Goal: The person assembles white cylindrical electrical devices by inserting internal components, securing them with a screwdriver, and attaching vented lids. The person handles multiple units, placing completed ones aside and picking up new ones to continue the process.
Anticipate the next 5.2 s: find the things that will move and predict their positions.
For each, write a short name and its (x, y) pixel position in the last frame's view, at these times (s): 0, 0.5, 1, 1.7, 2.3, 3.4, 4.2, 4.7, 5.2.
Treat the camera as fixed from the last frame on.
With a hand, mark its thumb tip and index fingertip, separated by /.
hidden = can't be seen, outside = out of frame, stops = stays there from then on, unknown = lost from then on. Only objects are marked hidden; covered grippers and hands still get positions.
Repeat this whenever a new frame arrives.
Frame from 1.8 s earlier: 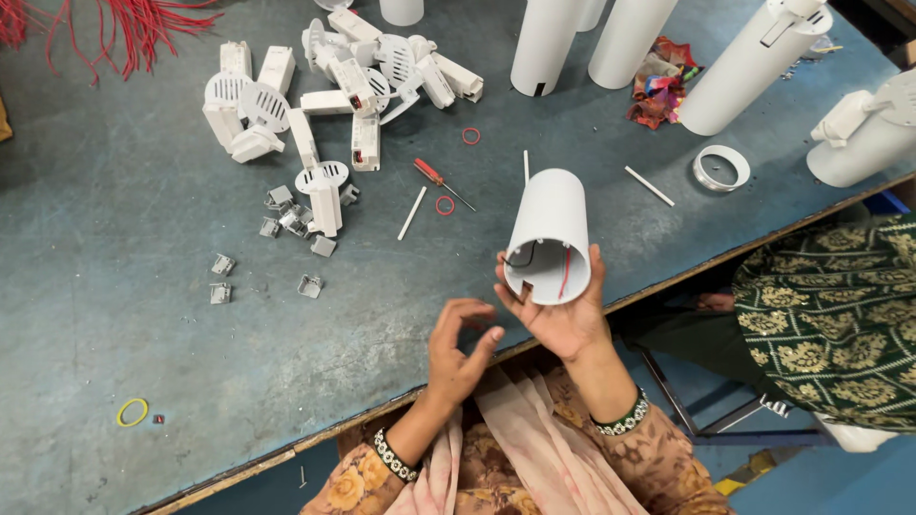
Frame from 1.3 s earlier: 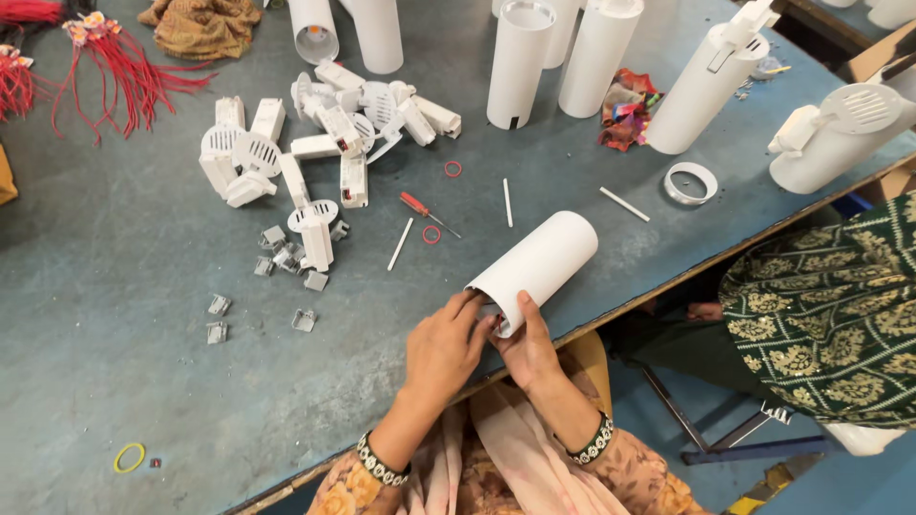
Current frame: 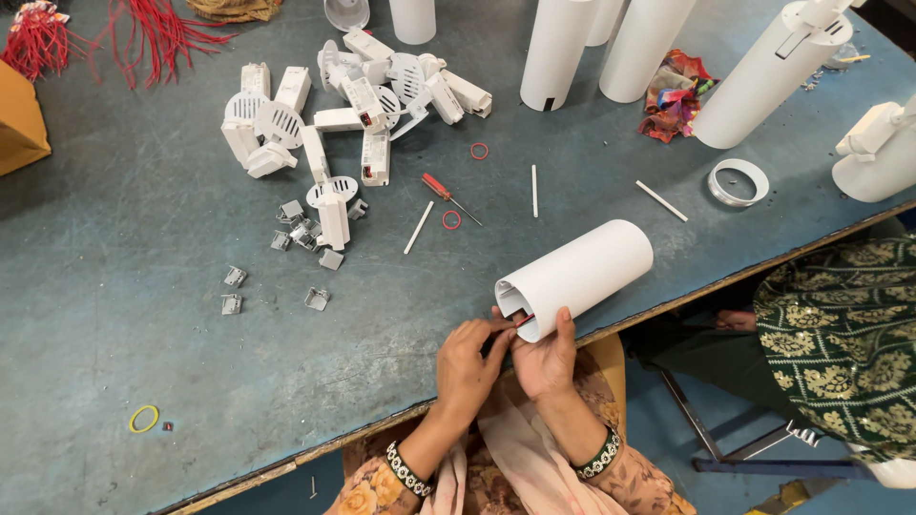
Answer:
white cylindrical lamp housing: (575, 278) (540, 269) (362, 323) (380, 321) (373, 321) (379, 314) (374, 317) (372, 345) (362, 342)
left hand: (513, 334)/(508, 325) (499, 331)/(503, 319) (460, 323)/(478, 317) (483, 330)/(499, 322) (432, 386)/(421, 352) (438, 362)/(414, 306) (436, 364)/(411, 310) (433, 341)/(427, 323) (423, 336)/(416, 331)
right hand: (569, 307)/(535, 293) (475, 353)/(489, 309) (412, 373)/(403, 294) (447, 326)/(442, 312) (454, 373)/(460, 325) (460, 324)/(463, 313) (467, 299)/(467, 294) (441, 322)/(439, 316) (442, 341)/(438, 311)

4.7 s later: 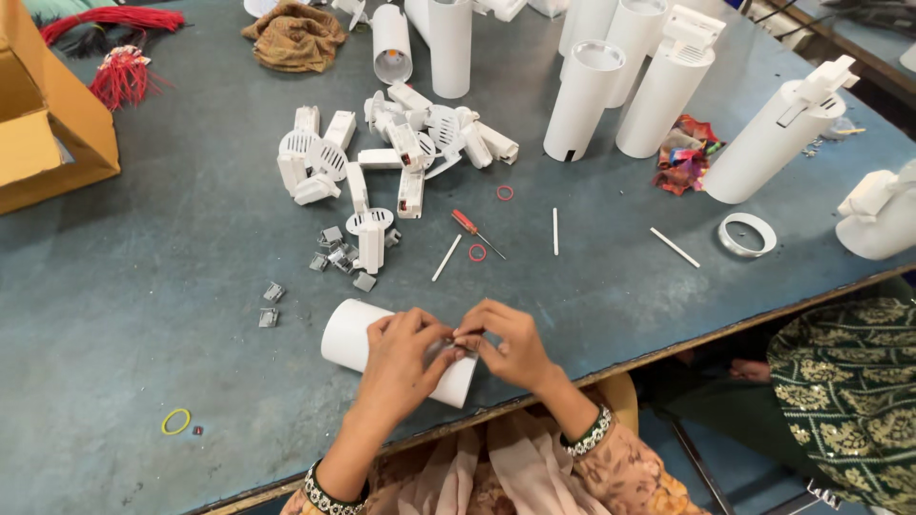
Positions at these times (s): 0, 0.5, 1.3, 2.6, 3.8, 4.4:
white cylindrical lamp housing: (398, 352) (389, 348) (371, 349) (377, 342) (383, 340) (377, 347)
white driver with vented lid and track adapter: (366, 217) (366, 217) (366, 217) (455, 177) (532, 293) (516, 281)
left hand: (455, 350)/(450, 334) (447, 344)/(440, 339) (435, 362)/(433, 353) (443, 356)/(443, 351) (453, 352)/(448, 346) (445, 348)/(440, 347)
right hand: (464, 332)/(462, 326) (462, 352)/(458, 324) (493, 326)/(475, 322) (461, 176)/(455, 153) (492, 336)/(484, 317) (467, 223)/(470, 196)

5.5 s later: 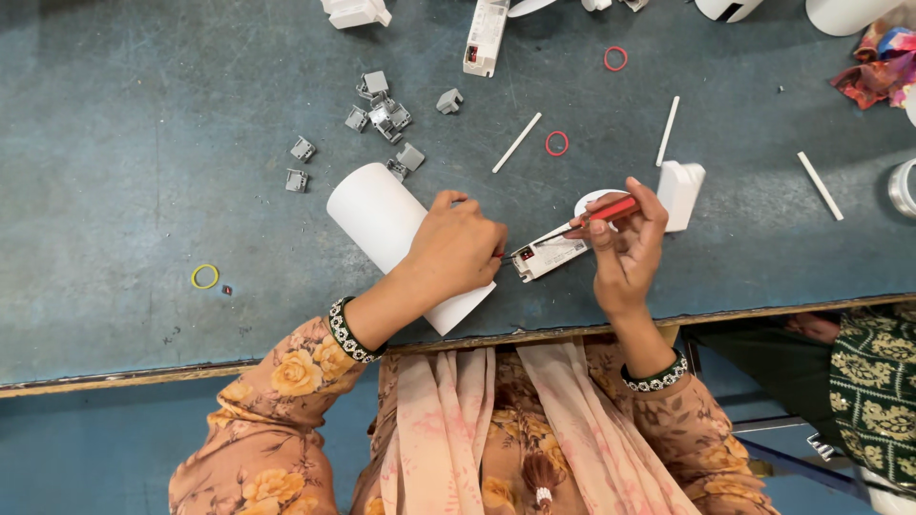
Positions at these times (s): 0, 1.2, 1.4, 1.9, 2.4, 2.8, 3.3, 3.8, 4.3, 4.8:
white driver with vented lid and track adapter: (601, 222) (601, 222) (601, 222) (601, 222) (601, 222) (601, 222) (601, 222) (599, 223) (614, 258) (612, 261)
red-handled screwdriver: (591, 219) (560, 234) (555, 237) (553, 236) (555, 245) (547, 246) (625, 238) (575, 273) (567, 288) (560, 284)
left hand: (492, 257)/(489, 255) (498, 252)/(497, 253) (500, 255)/(493, 256) (503, 253)/(500, 252) (503, 253)/(502, 250) (504, 257)/(503, 256) (506, 262)/(495, 252) (503, 271)/(501, 266) (502, 273)/(502, 270) (512, 263)/(516, 236)
right hand: (596, 224)/(630, 183) (559, 242)/(579, 212) (551, 244)/(565, 219) (542, 245)/(558, 222) (533, 254)/(549, 236) (530, 255)/(548, 239) (599, 240)/(602, 213) (552, 273)/(549, 244) (544, 280)/(554, 254) (546, 278)/(537, 254)

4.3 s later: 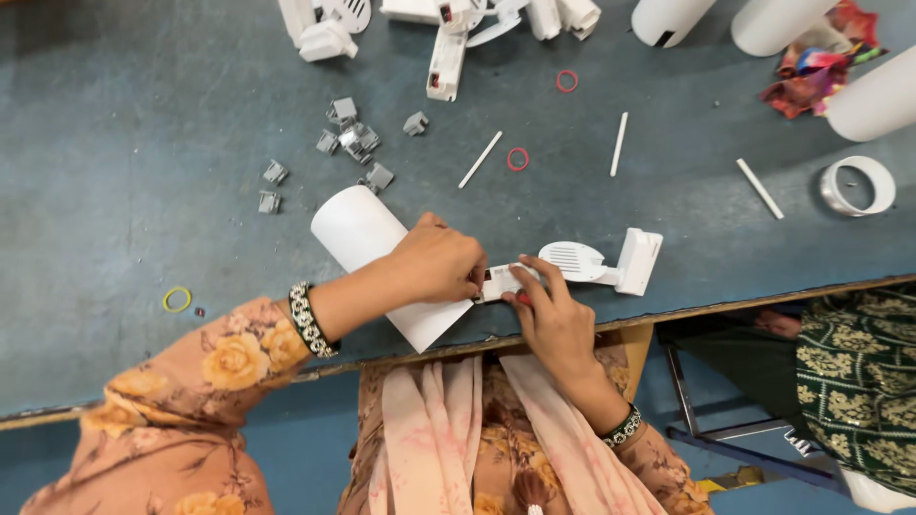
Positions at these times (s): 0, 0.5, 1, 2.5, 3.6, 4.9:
red-handled screwdriver: (522, 298) (511, 294) (508, 298) (536, 274) (523, 275) (569, 259)
left hand: (467, 291)/(467, 289) (476, 281)/(478, 256) (471, 289)/(470, 280) (474, 292)/(474, 279) (479, 282)/(486, 260) (466, 280)/(476, 261)
right hand: (507, 295)/(514, 269) (508, 293)/(496, 270) (497, 298)/(498, 284) (549, 246)/(530, 283) (540, 268)/(524, 296) (601, 239)/(570, 261)

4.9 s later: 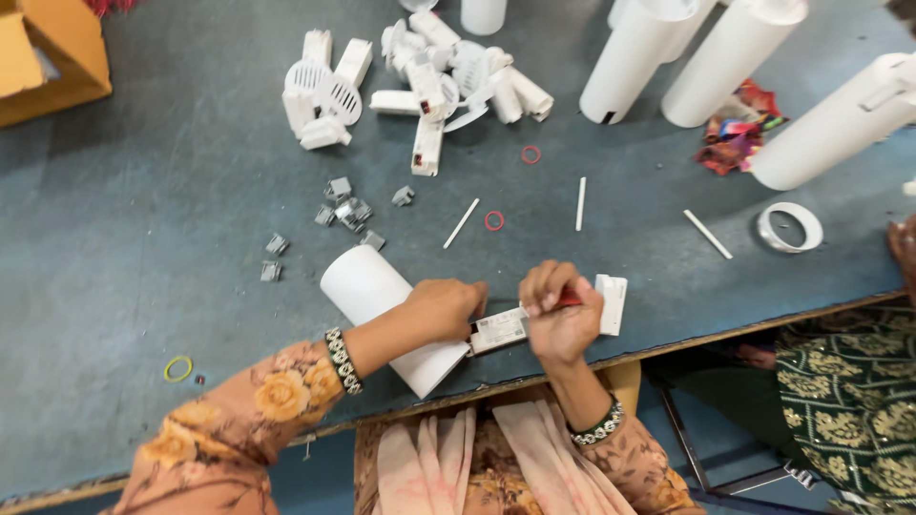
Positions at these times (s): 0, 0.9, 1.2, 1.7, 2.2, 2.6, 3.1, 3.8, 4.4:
white cylindrical lamp housing: (395, 320) (392, 322) (392, 322) (392, 322) (392, 322) (403, 313) (395, 307) (400, 300) (406, 297)
white driver with vented lid and track adapter: (541, 318) (541, 318) (541, 318) (541, 318) (541, 318) (541, 318) (538, 304) (544, 293) (546, 291)
red-handled screwdriver: (560, 302) (562, 249) stops
small grey plastic terminal cover: (404, 196) (404, 196) (413, 203) (530, 297) (526, 337) (512, 326) (482, 327) (469, 320) (471, 324)
left hand: (466, 328)/(475, 310) (410, 208)/(402, 186) (411, 226)/(420, 204) (515, 311)/(527, 272) (506, 344)/(539, 315) (461, 372)/(469, 323) (446, 377)/(453, 334) (448, 379)/(456, 329) (452, 379)/(462, 328)
right hand: (584, 281)/(559, 302) (502, 380)/(503, 373) (528, 360)/(528, 363) (556, 322)/(527, 322) (544, 333)/(516, 339) (515, 342)/(513, 325) (493, 344)/(490, 328) (480, 331)/(464, 310) (480, 340)/(468, 326)

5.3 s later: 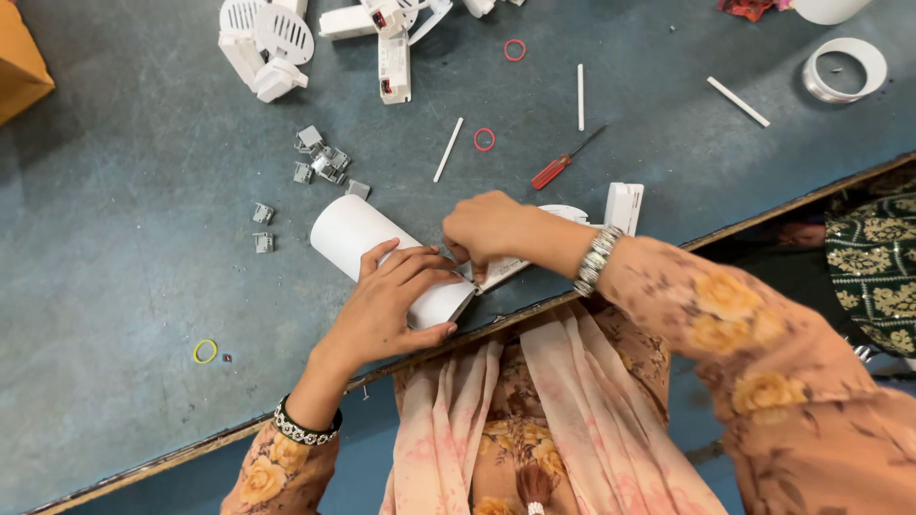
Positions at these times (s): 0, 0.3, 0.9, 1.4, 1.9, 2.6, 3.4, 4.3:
white driver with vented lid and track adapter: (558, 227) (558, 223) (553, 227) (553, 230) (545, 224) (546, 207) (544, 211) (536, 196)
left hand: (452, 331)/(455, 277) (451, 331)/(454, 277) (447, 333)/(442, 283) (409, 310)/(388, 235) (431, 267)/(421, 241) (427, 261)/(422, 248) (428, 257)/(423, 245) (428, 251)/(423, 239)
right hand: (483, 279)/(470, 258) (488, 275)/(463, 252) (488, 266)/(462, 251) (475, 286)/(466, 260) (471, 264)/(443, 229) (461, 267)/(457, 244) (470, 268)/(459, 244) (472, 268)/(455, 235)

